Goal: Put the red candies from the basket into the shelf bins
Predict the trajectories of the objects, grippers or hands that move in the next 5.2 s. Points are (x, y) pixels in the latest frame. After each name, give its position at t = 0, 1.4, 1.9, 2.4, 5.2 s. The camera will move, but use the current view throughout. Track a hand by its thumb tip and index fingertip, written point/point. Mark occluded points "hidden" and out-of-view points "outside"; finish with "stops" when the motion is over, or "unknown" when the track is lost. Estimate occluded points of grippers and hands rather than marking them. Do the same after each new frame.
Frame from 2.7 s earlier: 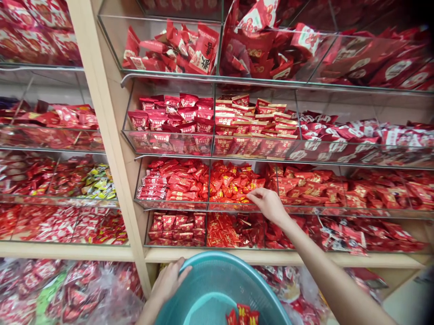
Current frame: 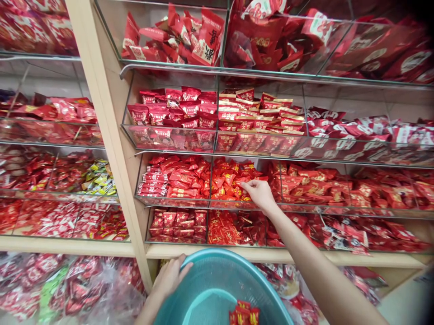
small red candy with yellow print: (240, 183) (256, 315) hidden hidden hidden
right hand: (241, 182)/(243, 191) (268, 318)/outside (258, 280)/(259, 286) (238, 192)/(240, 191) unknown

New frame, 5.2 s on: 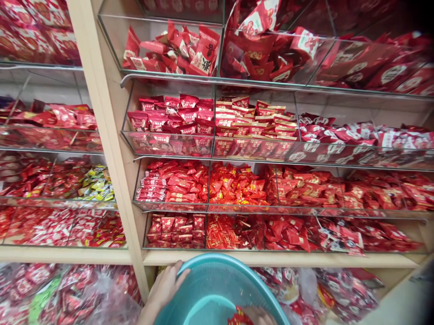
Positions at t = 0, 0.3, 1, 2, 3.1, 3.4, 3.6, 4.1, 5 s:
small red candy with yellow print: hidden hidden (228, 184) (235, 299) (227, 309) stops
small red candy with yellow print: hidden hidden hidden hidden hidden hidden (229, 191) (247, 202) (236, 303)

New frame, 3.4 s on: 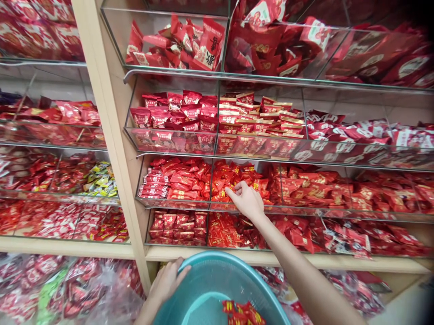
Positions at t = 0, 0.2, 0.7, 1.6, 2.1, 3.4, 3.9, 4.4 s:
small red candy with yellow print: hidden (232, 189) (250, 201) (236, 301) (239, 300) (239, 300) hidden hidden
small red candy with yellow print: hidden hidden hidden hidden hidden (246, 239) (251, 314) hidden
right hand: (227, 189)/(235, 191) (229, 190)/(234, 190) (249, 204)/(253, 199) (244, 298)/(237, 294) (236, 209)/(233, 205) (255, 234)/(251, 232) (251, 306)/(247, 316) (248, 301)/(246, 305)

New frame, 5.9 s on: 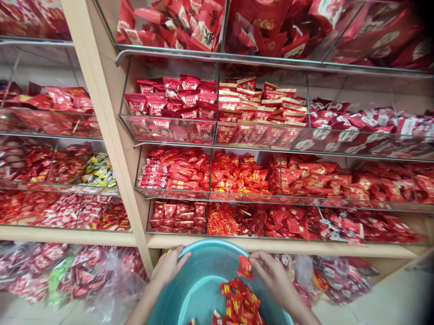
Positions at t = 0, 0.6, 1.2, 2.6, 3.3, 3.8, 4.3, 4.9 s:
small red candy with yellow print: (245, 267) (255, 297) hidden hidden hidden hidden hidden hidden
small red candy with yellow print: hidden hidden hidden hidden (243, 179) (255, 203) (251, 295) hidden
right hand: (252, 259)/(252, 266) (262, 294)/(259, 302) (243, 182)/(244, 181) (242, 180)/(239, 178) (247, 173)/(245, 174) (265, 199)/(262, 199) (259, 301)/(257, 308) (250, 260)/(246, 260)

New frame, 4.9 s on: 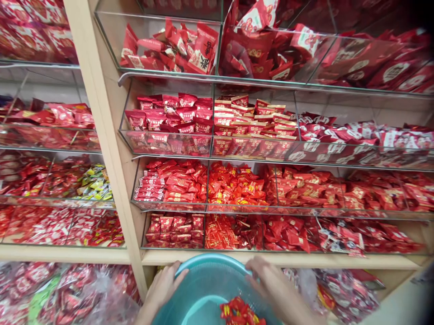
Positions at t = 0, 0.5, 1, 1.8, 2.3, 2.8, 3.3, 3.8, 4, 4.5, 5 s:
right hand: (250, 277)/(246, 277) (228, 191)/(231, 194) (226, 193)/(227, 193) (230, 192)/(228, 194) (241, 180)/(244, 182) (255, 185)/(256, 186) (256, 186)/(258, 187) stops

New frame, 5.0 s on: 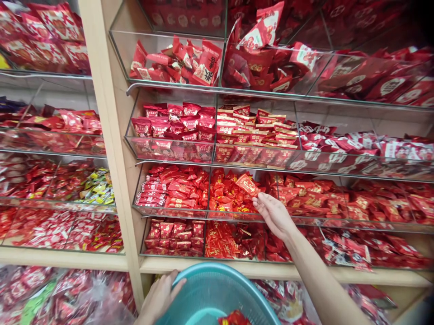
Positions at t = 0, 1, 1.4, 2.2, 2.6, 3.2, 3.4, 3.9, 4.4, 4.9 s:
orange-red snack packet: (248, 185) (239, 247) (226, 235) hidden hidden hidden hidden hidden hidden hidden
small red candy with yellow print: hidden hidden hidden hidden hidden (243, 194) (245, 192) (255, 192) (256, 296) (249, 317)
right hand: (259, 195)/(260, 195) (254, 250)/(255, 254) (227, 230)/(230, 232) (242, 211)/(239, 212) (238, 191)/(241, 195) (246, 187)/(245, 193) (251, 186)/(249, 188) (260, 190)/(256, 189) (257, 283)/(252, 288) (252, 306)/(248, 314)

